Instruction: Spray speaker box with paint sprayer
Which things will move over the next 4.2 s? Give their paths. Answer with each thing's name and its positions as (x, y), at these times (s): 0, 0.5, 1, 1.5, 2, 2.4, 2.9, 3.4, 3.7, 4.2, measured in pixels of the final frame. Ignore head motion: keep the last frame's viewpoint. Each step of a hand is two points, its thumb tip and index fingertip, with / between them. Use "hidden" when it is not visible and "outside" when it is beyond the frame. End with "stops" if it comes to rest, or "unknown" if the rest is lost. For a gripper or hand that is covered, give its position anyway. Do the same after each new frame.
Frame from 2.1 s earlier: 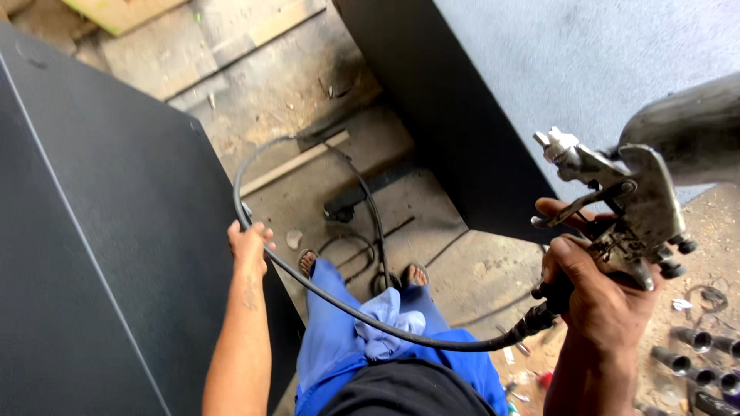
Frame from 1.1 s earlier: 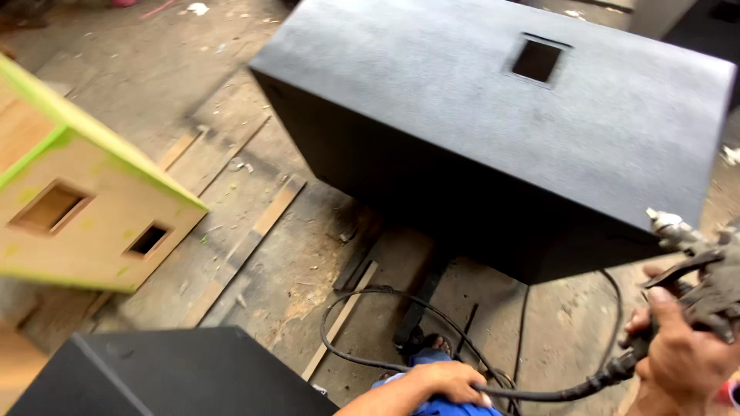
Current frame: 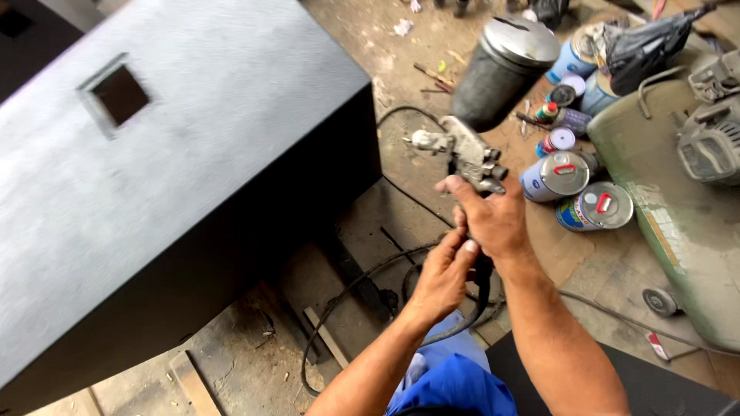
metal paint spray gun with cup: (474, 139) (482, 109) (450, 148) (430, 175) (443, 166) (476, 123) (422, 105) (232, 230) (72, 343) outside
black air hose: (370, 273) (408, 210) (397, 210) (391, 231) (392, 218) (366, 231) (330, 275) (234, 369) outside outside
left hand: (469, 245)/(476, 230) (480, 205)/(484, 198) (454, 209)/(459, 207) (436, 225)/(436, 217) (446, 218)/(448, 211) (470, 207)/(471, 192) (446, 197)/(456, 187) (318, 302)/(325, 290) (199, 388)/(194, 369) outside
right hand: (445, 175)/(441, 182) (463, 135)/(462, 147) (440, 165)/(443, 173) (423, 189)/(428, 188) (430, 184)/(432, 190) (455, 153)/(454, 161) (409, 146)/(418, 151) (247, 271)/(249, 260) (101, 380)/(97, 357) outside

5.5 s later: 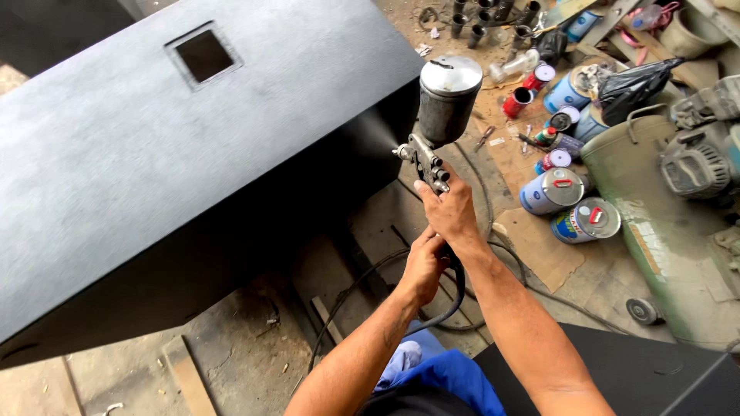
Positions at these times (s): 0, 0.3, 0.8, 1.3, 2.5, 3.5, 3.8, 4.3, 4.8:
metal paint spray gun with cup: (430, 146) (486, 112) (409, 167) (97, 343) (183, 282) outside outside outside (140, 407)
black air hose: (376, 269) (390, 256) (353, 277) (274, 330) (192, 388) outside outside (109, 377) (179, 352)
left hand: (448, 238)/(454, 219) (470, 198)/(473, 183) (434, 256)/(439, 242) (210, 387)/(214, 357) (238, 368)/(249, 322) outside outside outside outside
right hand: (420, 182)/(427, 162) (466, 142)/(479, 120) (400, 204)/(408, 181) (116, 383)/(105, 347) (187, 329)/(192, 313) outside outside outside outside

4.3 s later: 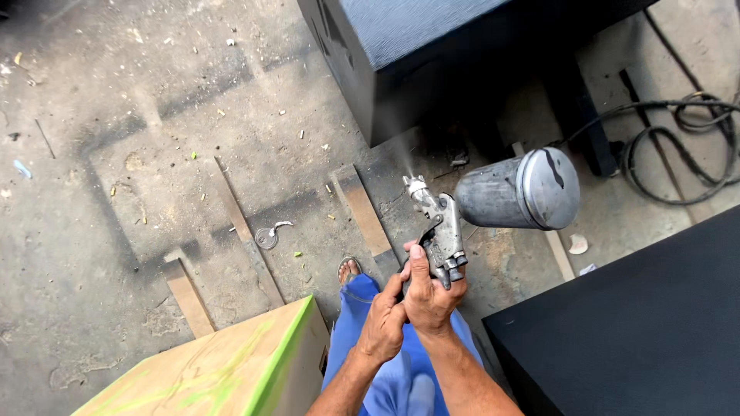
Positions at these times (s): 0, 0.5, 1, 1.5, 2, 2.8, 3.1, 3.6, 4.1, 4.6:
metal paint spray gun with cup: (457, 214) (413, 210) (410, 206) (449, 181) (540, 144) (437, 181) (484, 153) (598, 110) (689, 71) outside
black air hose: (613, 113) (501, 146) (500, 153) (540, 144) (602, 114) (572, 127) (591, 117) (642, 89) (631, 102) (681, 77)
left hand: (402, 307)/(416, 271) (377, 266)/(386, 257) (390, 256)/(399, 245) (451, 238)/(456, 233) (518, 202)/(520, 190) (453, 238)/(453, 229) (499, 210)/(499, 201) (596, 164)/(589, 161) (663, 130)/(657, 133) (725, 84)/(730, 90)
right hand: (419, 247)/(413, 248) (388, 227)/(383, 231) (390, 223)/(397, 223) (440, 200)/(450, 187) (521, 166)/(536, 152) (437, 206)/(440, 187) (484, 179)/(485, 163) (586, 132)/(599, 114) (667, 89)/(685, 78) outside

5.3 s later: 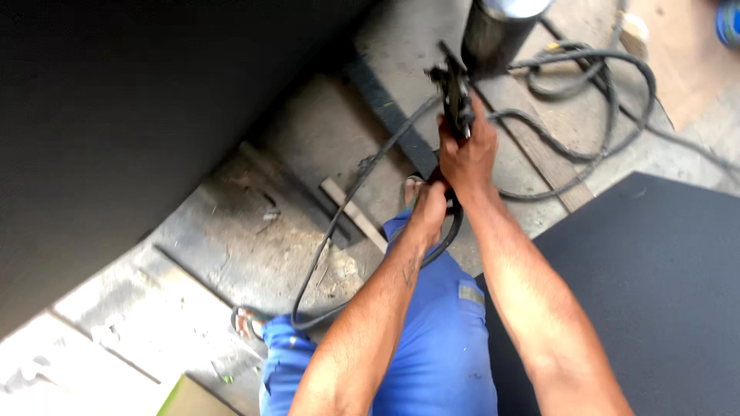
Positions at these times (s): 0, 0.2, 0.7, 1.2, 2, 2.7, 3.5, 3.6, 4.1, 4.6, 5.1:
metal paint spray gun with cup: (465, 79) (400, 125) (255, 241) (145, 324) (193, 275) (357, 142) outside outside (517, 20) (342, 173) (202, 291)
black air hose: (376, 159) (342, 184) (327, 179) (247, 264) (286, 218) (421, 106) (437, 90) (443, 86) (408, 123) (298, 232) (287, 224)
left hand: (448, 169)/(458, 165) (410, 212)/(420, 203) (314, 296)/(320, 275) (223, 356)/(223, 336) (255, 336)/(255, 312) (380, 241)/(387, 228) (514, 93)/(530, 90) (533, 78)/(539, 61) (492, 147)/(505, 140) (373, 275)/(383, 251) (295, 331)/(299, 312)
right hand: (445, 117)/(469, 91) (390, 166)/(407, 139) (260, 272)/(264, 244) (162, 356)/(158, 328) (212, 312)/(208, 284) (351, 187)/(364, 157) (523, 18)/outside outside (478, 79)/(508, 41) (334, 224)/(348, 192) (213, 329)/(213, 296)

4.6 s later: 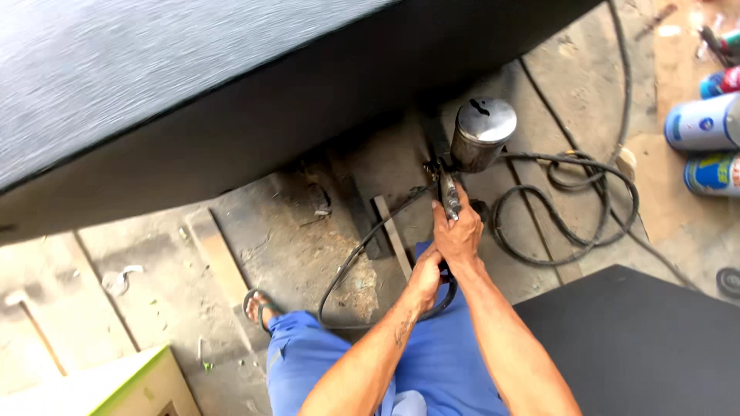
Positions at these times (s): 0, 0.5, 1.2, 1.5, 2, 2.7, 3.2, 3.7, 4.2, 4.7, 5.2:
metal paint spray gun with cup: (456, 171) (332, 221) (173, 283) (230, 252) (366, 202) (542, 133) (649, 89) (625, 110) (491, 167) (337, 230) (181, 290)
black air hose: (399, 208) (395, 200) (347, 222) (366, 211) (430, 179) (481, 162) (530, 144) (517, 156) (425, 201) (409, 196) (339, 242)
left hand: (448, 251)/(456, 238) (365, 287)/(371, 274) (249, 331)/(253, 316) (288, 316)/(294, 304) (379, 281)/(387, 272) (514, 213)/(522, 204) (592, 160)/(605, 164) (586, 184)/(587, 180) (475, 252)/(487, 241) (369, 302)/(378, 290) (263, 339)/(271, 323)
right hand: (436, 204)/(454, 185) (326, 253)/(336, 228) (181, 317)/(178, 287) (233, 290)/(235, 262) (354, 238)/(367, 213) (513, 162)/(532, 147) (614, 107)/(645, 96) (589, 137)/(615, 121) (463, 203)/(486, 184) (326, 265)/(337, 237) (193, 331)/(190, 300)

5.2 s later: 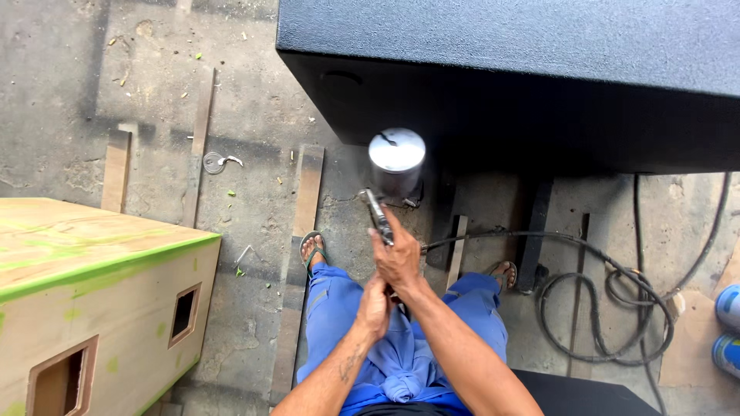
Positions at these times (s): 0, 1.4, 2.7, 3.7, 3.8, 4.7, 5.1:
metal paint spray gun with cup: (382, 199) (680, 253) outside (441, 213) (411, 207) (568, 230) (702, 258)
black air hose: (499, 232) (603, 247) (628, 250) (542, 241) (536, 240) (652, 255) (609, 252)
left hand: (393, 270)/(400, 262) (610, 312)/(620, 309) (669, 314)/(669, 308) (437, 290)/(444, 280) (415, 285)/(423, 278) (534, 311)/(539, 305) (620, 323)/(626, 322)
right hand: (373, 232)/(382, 209) (643, 267)/(667, 260) (722, 273)/outside (426, 246)/(440, 222) (398, 241)/(412, 214) (537, 258)/(560, 242) (659, 273)/(687, 266)

